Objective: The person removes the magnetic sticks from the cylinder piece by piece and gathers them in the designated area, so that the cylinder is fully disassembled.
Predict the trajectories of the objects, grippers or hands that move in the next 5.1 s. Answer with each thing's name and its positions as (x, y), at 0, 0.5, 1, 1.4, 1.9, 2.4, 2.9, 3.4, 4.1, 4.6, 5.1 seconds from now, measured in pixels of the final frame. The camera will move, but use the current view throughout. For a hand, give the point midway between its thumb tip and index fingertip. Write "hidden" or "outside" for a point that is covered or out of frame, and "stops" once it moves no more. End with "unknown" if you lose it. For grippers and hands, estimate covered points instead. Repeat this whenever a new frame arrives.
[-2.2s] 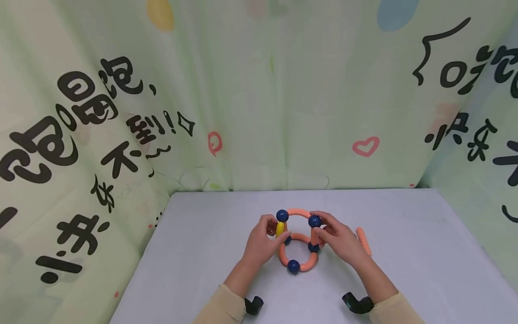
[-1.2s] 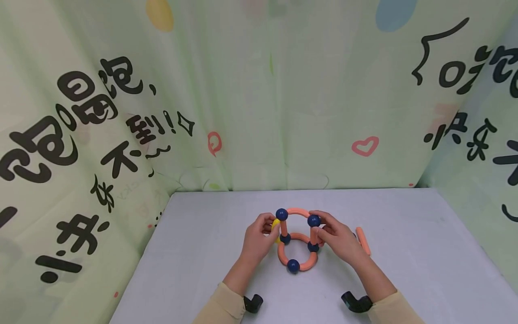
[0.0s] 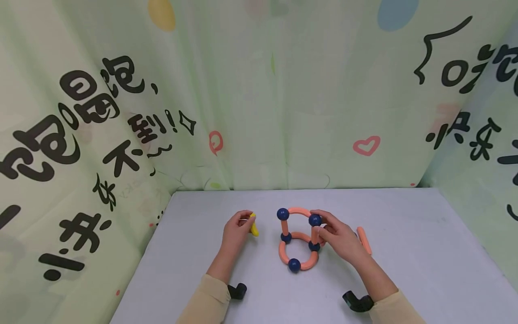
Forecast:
left hand: (262, 214) (254, 216) (255, 216) (254, 217) (253, 213) (283, 206) (294, 211) stops

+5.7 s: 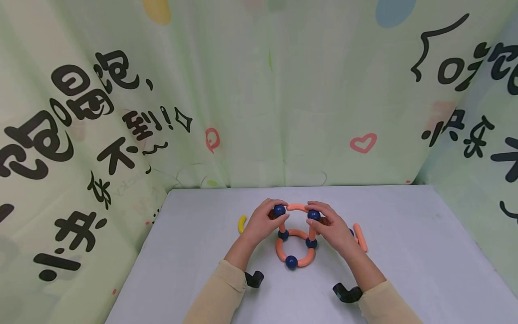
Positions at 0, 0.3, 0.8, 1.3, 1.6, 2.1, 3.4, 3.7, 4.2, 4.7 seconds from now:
dark blue magnetic ball: (279, 211) (279, 210) (279, 211) (280, 211) (279, 211) (279, 209) (257, 217) stops
left hand: (295, 209) (295, 208) (293, 208) (291, 208) (291, 208) (290, 207) (266, 215) stops

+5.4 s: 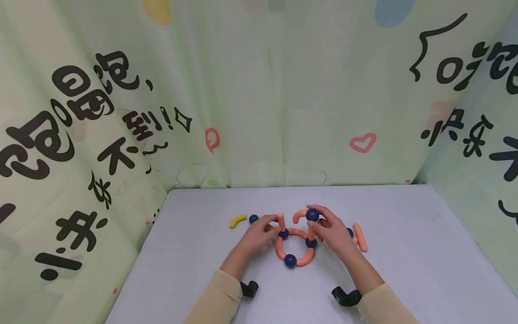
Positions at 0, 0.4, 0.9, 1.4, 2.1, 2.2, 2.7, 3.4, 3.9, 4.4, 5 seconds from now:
pink straight magnetic stick: (282, 222) (282, 222) (281, 220) (278, 218) (267, 220) (266, 221) (263, 224) stops
left hand: (287, 221) (291, 222) (290, 223) (288, 220) (274, 218) (273, 218) (272, 221) (272, 222) (272, 224) (271, 223) (292, 215)

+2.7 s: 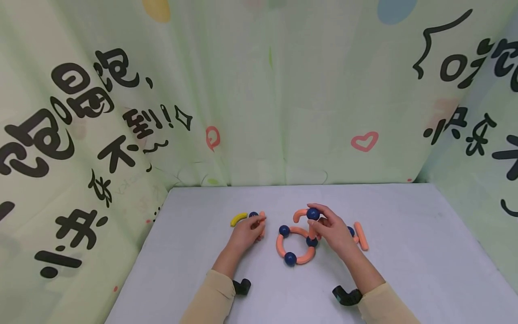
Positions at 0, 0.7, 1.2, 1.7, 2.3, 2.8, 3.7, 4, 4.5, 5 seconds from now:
pink curved magnetic stick: (299, 212) (299, 212) (299, 212) (299, 212) (299, 212) (299, 214) (295, 215) (292, 216) (275, 221) (251, 225)
left hand: (273, 219) (273, 221) (273, 223) (272, 222) (293, 214) (303, 216) (303, 216) (299, 216) (281, 222) (258, 224)

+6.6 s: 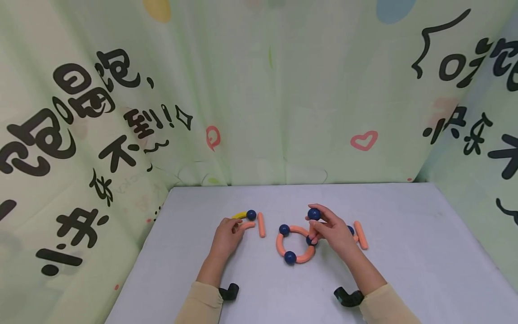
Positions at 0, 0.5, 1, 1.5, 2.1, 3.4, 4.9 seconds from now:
dark blue magnetic ball: (314, 214) (315, 214) (314, 213) (314, 212) (315, 213) (323, 209) (363, 219)
left hand: (252, 222) (278, 228) (296, 246) (295, 249) (299, 233) (319, 235) (318, 235)
right hand: (315, 212) (315, 211) (316, 209) (316, 209) (316, 210) (324, 206) (366, 216)

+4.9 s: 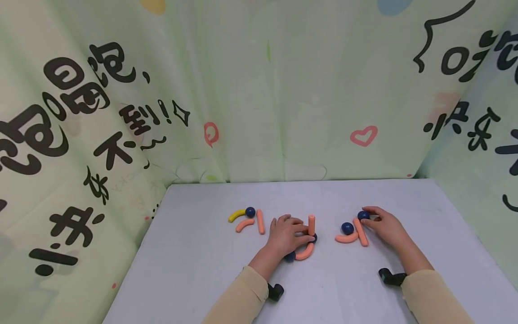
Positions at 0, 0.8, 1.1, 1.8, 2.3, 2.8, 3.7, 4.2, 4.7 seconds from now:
pink straight magnetic stick: (312, 225) (312, 225) (312, 225) (311, 224) (312, 223) (313, 223) (321, 219) (355, 217) (380, 221)
left hand: (317, 232) (313, 229) (303, 230) unknown
right hand: (366, 213) (338, 212) (324, 219) (313, 222) (314, 225) (316, 225) (327, 217) (359, 209) (383, 214)

